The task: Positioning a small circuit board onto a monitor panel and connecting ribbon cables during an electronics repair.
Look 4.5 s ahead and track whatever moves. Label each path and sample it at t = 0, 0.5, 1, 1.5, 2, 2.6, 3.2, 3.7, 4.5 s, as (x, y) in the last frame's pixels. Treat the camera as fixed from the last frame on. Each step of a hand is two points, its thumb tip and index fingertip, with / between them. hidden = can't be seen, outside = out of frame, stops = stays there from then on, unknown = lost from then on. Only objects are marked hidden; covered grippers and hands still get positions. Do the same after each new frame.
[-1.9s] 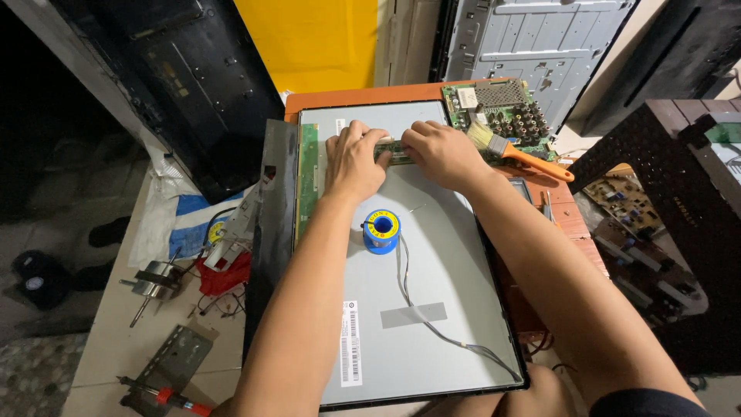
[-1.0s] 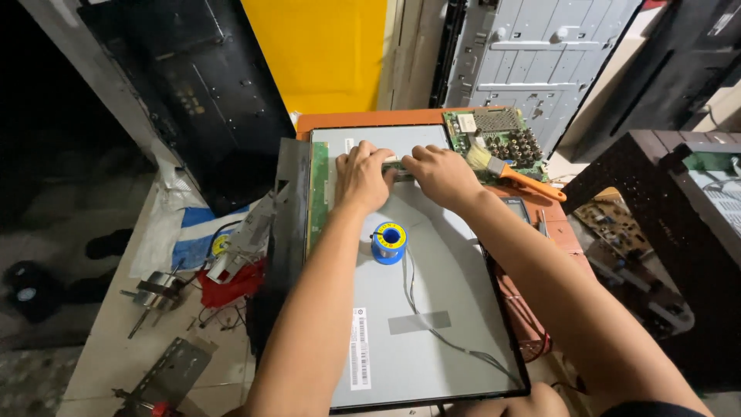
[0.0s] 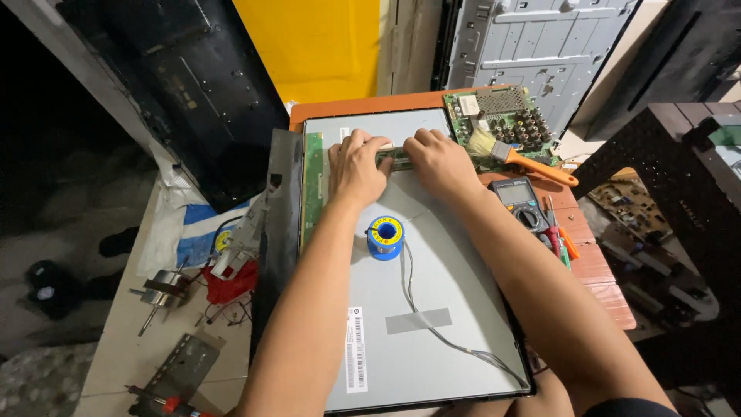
small narrow green circuit board: (393, 159) (391, 156) (392, 161) (394, 160) (392, 162) (394, 162) (393, 162) (395, 156) (396, 130)
right hand: (411, 152)/(414, 153) (411, 159)/(408, 152) (414, 163)/(412, 160) (410, 160)/(416, 162) (407, 161)/(412, 162) (408, 157)/(411, 159) (408, 157)/(410, 158) (417, 154)/(419, 151) (426, 135)/(427, 119)

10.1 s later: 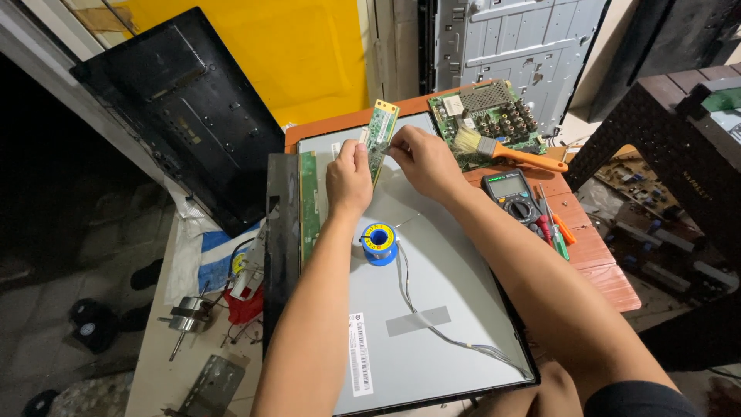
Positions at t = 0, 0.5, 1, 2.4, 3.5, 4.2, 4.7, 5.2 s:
left hand: (360, 147)/(366, 151) (361, 147)/(365, 151) (361, 149)/(365, 153) (362, 148)/(367, 153) (384, 152)/(371, 161) stops
right hand: (393, 152)/(396, 147) (394, 153)/(399, 148) (399, 151)/(400, 146) (392, 157)/(393, 154) (404, 136)/(409, 130) (408, 134)/(413, 127) (407, 135)/(413, 124) (404, 137)/(408, 131)

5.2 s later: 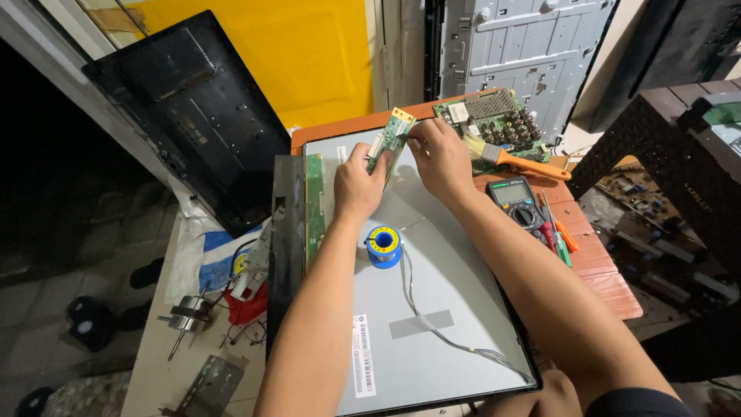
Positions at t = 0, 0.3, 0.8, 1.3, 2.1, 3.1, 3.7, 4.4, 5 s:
left hand: (390, 154)/(377, 162) (391, 156)/(378, 164) (393, 157)/(379, 166) (386, 158)/(381, 167) (379, 154)/(383, 163) (382, 154)/(384, 164) (377, 153)/(381, 162) stops

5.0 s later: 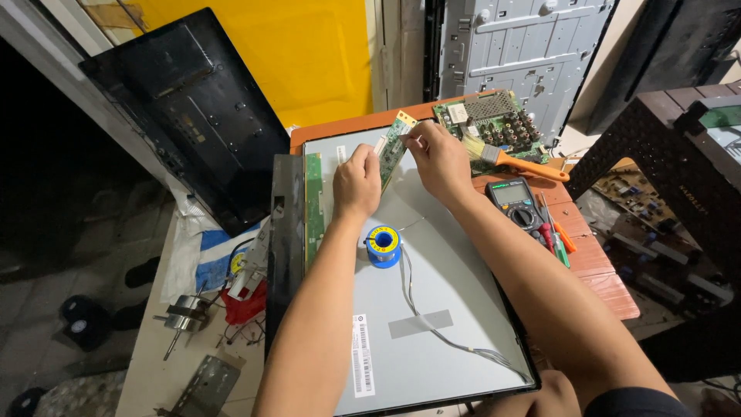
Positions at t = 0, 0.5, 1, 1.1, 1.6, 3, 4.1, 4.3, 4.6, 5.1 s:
small narrow green circuit board: (390, 148) (387, 144) (380, 139) (380, 139) (378, 139) (377, 136) stops
left hand: (373, 155)/(378, 162) (374, 163)/(378, 159) (369, 154)/(372, 154) (369, 153)/(371, 153) (368, 152)/(370, 152) (364, 151)/(367, 148) stops
right hand: (408, 144)/(412, 140) (403, 147)/(402, 141) (396, 154)/(394, 148) (395, 154)/(393, 148) (395, 154)/(391, 148) (392, 167)/(390, 163) (390, 165)/(389, 163) stops

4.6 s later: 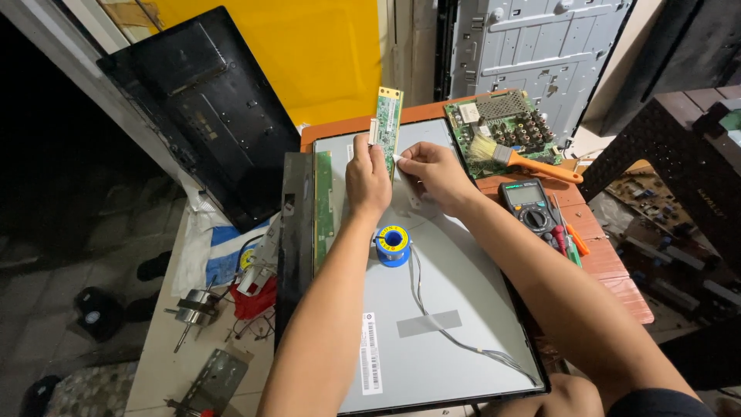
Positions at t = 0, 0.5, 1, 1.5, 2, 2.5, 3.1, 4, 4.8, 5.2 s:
thin flat silver blade: (410, 189) (409, 188) (411, 187) (414, 185) (415, 188) (414, 193) (409, 192) (399, 159) stops

